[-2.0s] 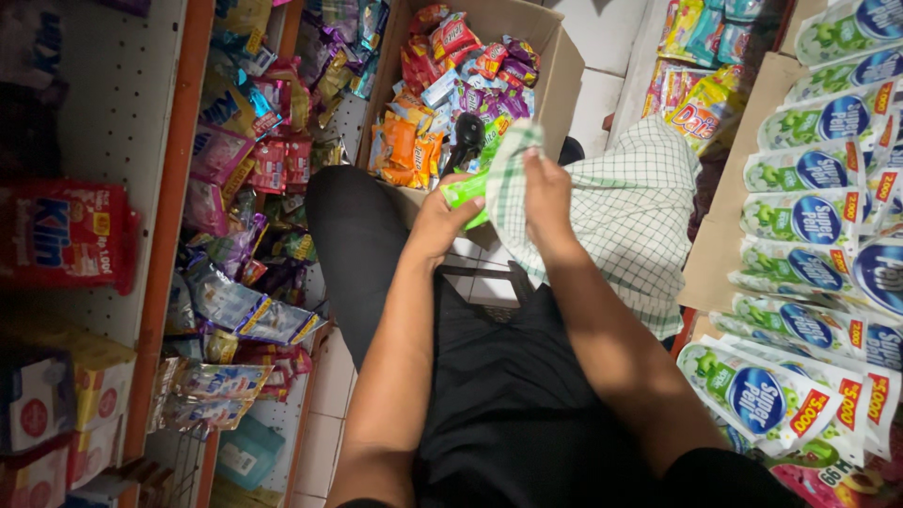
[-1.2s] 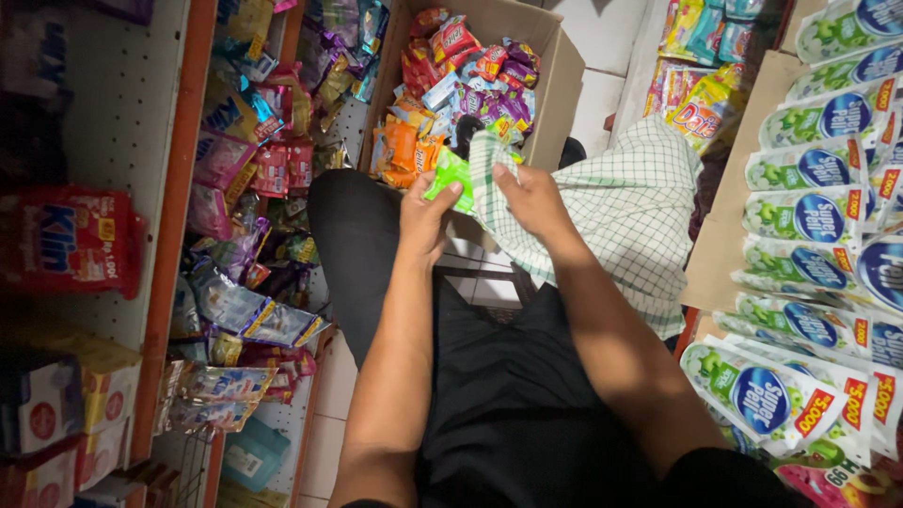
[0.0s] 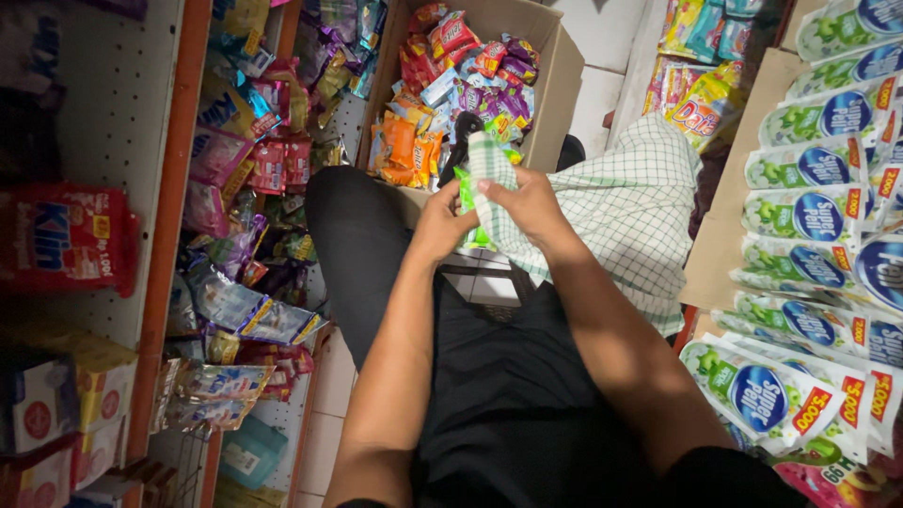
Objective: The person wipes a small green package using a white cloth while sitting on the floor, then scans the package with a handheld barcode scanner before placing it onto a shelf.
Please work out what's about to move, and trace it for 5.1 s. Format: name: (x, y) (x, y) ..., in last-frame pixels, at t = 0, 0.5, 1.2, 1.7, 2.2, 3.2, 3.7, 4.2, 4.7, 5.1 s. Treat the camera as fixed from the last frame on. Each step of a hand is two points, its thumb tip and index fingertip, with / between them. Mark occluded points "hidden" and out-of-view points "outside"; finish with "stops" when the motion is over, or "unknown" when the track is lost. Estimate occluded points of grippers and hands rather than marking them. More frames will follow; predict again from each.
small green package: (470, 206) (474, 208) (477, 216) (475, 189) (473, 195) (485, 202) (482, 217) (482, 218) (475, 214) (471, 230)
left hand: (486, 210)/(484, 185) (487, 212)/(486, 192) (493, 225)/(497, 207) (460, 185)/(454, 172) (468, 188)/(466, 170) (476, 195)/(476, 180) (483, 204)/(483, 187) (483, 207)/(479, 190) (469, 197)/(470, 186) (479, 215)/(479, 183)
right hand: (484, 183)/(480, 175) (488, 186)/(485, 179) (487, 182)/(488, 179) (514, 158)/(504, 162) (494, 178)/(494, 179) (518, 159)/(507, 171) (492, 180)/(494, 181) (491, 178)/(490, 182) (530, 170)/(505, 174) (486, 197)/(489, 195)

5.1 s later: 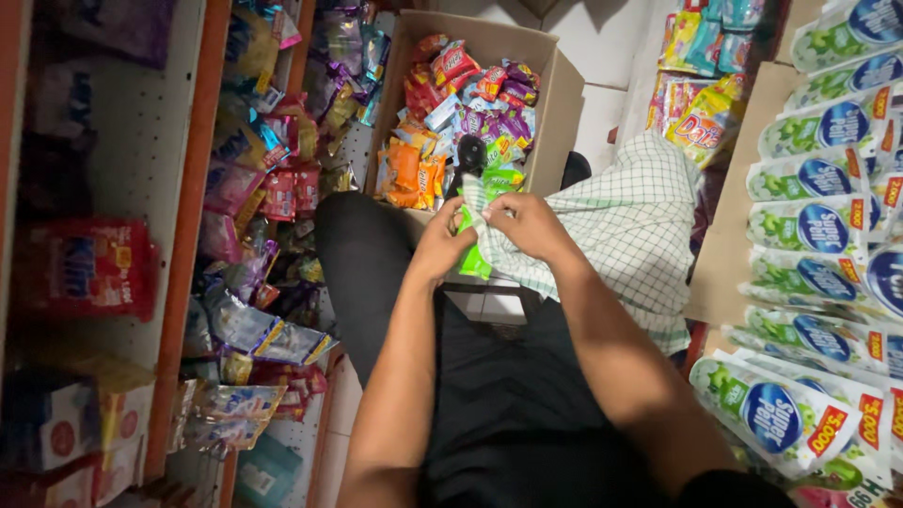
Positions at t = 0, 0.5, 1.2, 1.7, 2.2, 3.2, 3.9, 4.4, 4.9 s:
small green package: (470, 246) (472, 245) (459, 204) (463, 210) (467, 214) (467, 212) (473, 221) (476, 238) (474, 240)
left hand: (477, 231)/(476, 200) (484, 241)/(486, 217) (440, 197)/(439, 187) (455, 202)/(454, 193) (460, 207)/(459, 196) (453, 205)/(452, 195) (470, 220)/(466, 202) (479, 232)/(473, 212) (478, 230)/(469, 211)
right hand: (483, 213)/(486, 211) (480, 213)/(488, 208) (512, 182)/(504, 179) (497, 186)/(496, 188) (496, 198)/(492, 195) (504, 189)/(510, 205) (485, 204)/(491, 204) (477, 214)/(480, 206) (499, 199)/(485, 204)

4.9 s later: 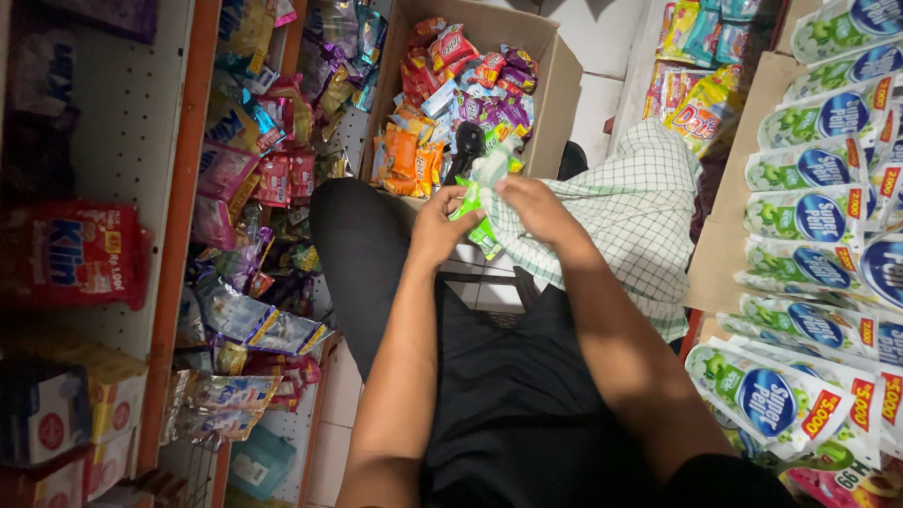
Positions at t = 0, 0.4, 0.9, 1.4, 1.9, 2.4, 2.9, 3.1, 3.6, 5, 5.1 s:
small green package: (478, 223) (477, 222) (463, 225) (451, 206) (448, 198) (433, 186) (434, 181) (433, 172) (444, 163) (471, 179) (472, 180)
left hand: (482, 213)/(473, 193) (484, 215)/(476, 196) (448, 197)/(457, 185) (442, 191)/(454, 187) (428, 182)/(440, 175) (410, 174)/(422, 165) (395, 171)/(406, 158) (403, 174)/(415, 159) (420, 174)/(435, 161) (452, 182)/(459, 169) (454, 183)/(461, 171)
right hand: (503, 181)/(490, 186) (487, 188)/(498, 200) (480, 203)/(466, 179) (456, 212)/(456, 176) (457, 208)/(455, 172) (458, 213)/(454, 178) (487, 191)/(481, 168) (503, 180)/(498, 160) (436, 222)/(441, 178) (511, 158)/(504, 167) (513, 156)/(507, 167)

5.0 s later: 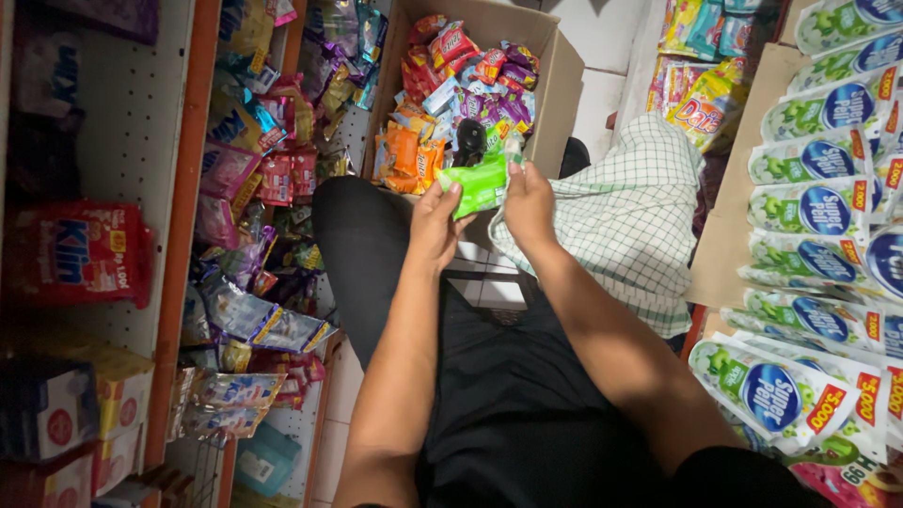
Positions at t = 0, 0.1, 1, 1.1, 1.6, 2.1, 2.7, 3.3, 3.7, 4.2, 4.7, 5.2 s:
small green package: (474, 185) (475, 186) (485, 174) (472, 179) (439, 168) (473, 227) (472, 200) (459, 178) (442, 186) (455, 198) (453, 197) (465, 222)
white checkered cloth: (617, 222) (617, 223) (619, 223) (614, 223) (598, 223) (606, 221) (614, 223) (620, 222) (594, 220) stops
left hand: (455, 187)/(463, 175) (457, 188)/(464, 177) (452, 187)/(465, 191) (444, 183)/(468, 192) (436, 179)/(446, 176) (475, 209)/(485, 196) (484, 206)/(486, 193) (442, 183)/(441, 177) (455, 190)/(456, 182) (451, 185)/(442, 172) (460, 193)/(444, 172) (471, 207)/(468, 184)
right hand: (514, 165)/(506, 174) (515, 163)/(509, 174) (517, 162)/(517, 170) (499, 175)/(503, 173) (452, 219)/(449, 193) (485, 182)/(481, 163) (492, 179)/(485, 173) (515, 163)/(505, 172) (461, 198)/(460, 181) (470, 184)/(478, 191) (495, 170)/(488, 176) (470, 184)/(473, 182)

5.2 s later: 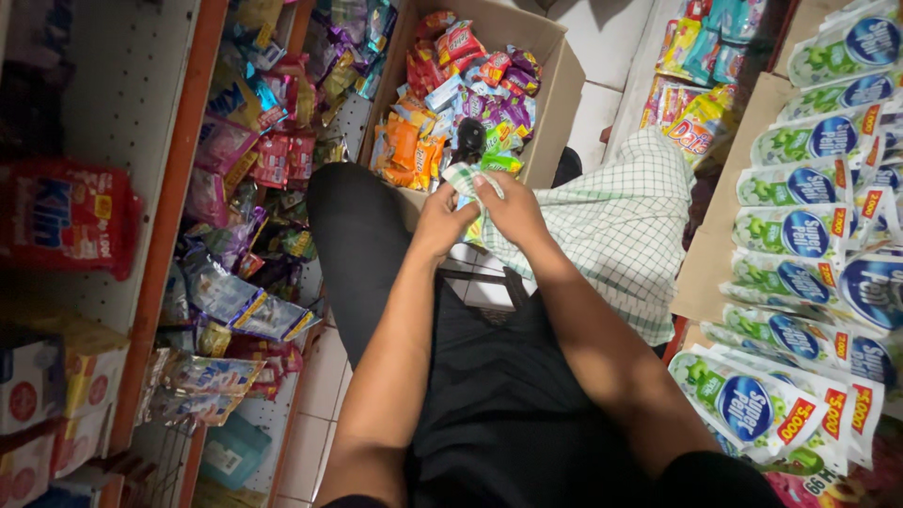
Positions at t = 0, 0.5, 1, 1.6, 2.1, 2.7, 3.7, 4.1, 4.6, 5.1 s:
small green package: (471, 219) (481, 205) (453, 174) (468, 214) (454, 204) (448, 177) (458, 163) stops
left hand: (478, 204)/(477, 181) (485, 213)/(481, 184) (448, 181)/(455, 173) (458, 189)/(471, 182) (443, 176)/(457, 174) (440, 177)/(455, 173) (430, 172)/(448, 168) (435, 173)/(450, 177) stops
right hand: (480, 181)/(482, 179) (502, 164)/(500, 173) (453, 219)/(454, 184) (473, 196)/(482, 160) (447, 224)/(455, 186) (445, 218)/(459, 175) (442, 222)/(453, 179) (438, 233)/(446, 191) (442, 226)/(451, 181) (440, 223)/(453, 178)

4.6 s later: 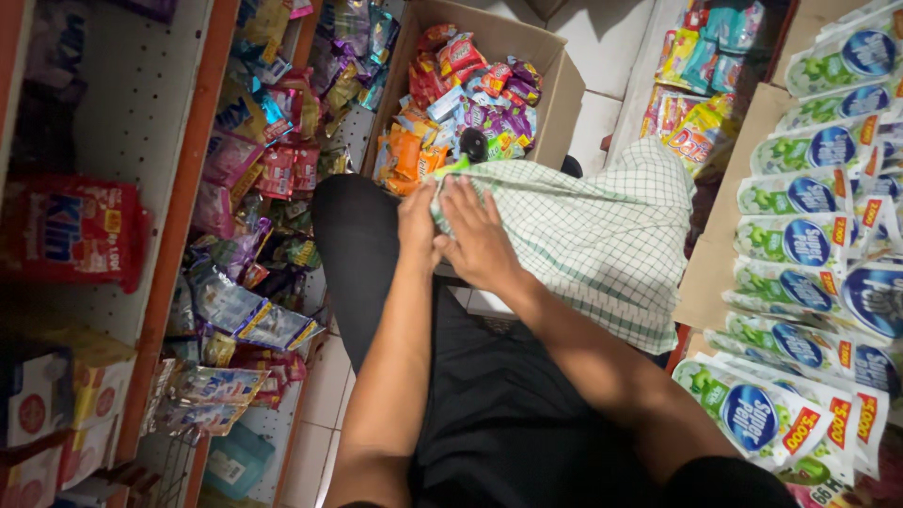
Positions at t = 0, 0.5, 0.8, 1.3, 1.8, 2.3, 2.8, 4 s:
left hand: (429, 182)/(442, 179) (433, 184)/(445, 177) (426, 182)/(438, 174) (438, 184)/(451, 180) (418, 176)/(434, 171) (427, 177)/(443, 168) (445, 182)/(461, 175) (419, 177)/(438, 162)
right hand: (439, 234)/(448, 189) (437, 231)/(450, 186) (434, 237)/(443, 194) (440, 230)/(451, 186) (435, 238)/(444, 195) (445, 220)/(461, 175) (455, 207)/(471, 163) (469, 198)/(480, 170)

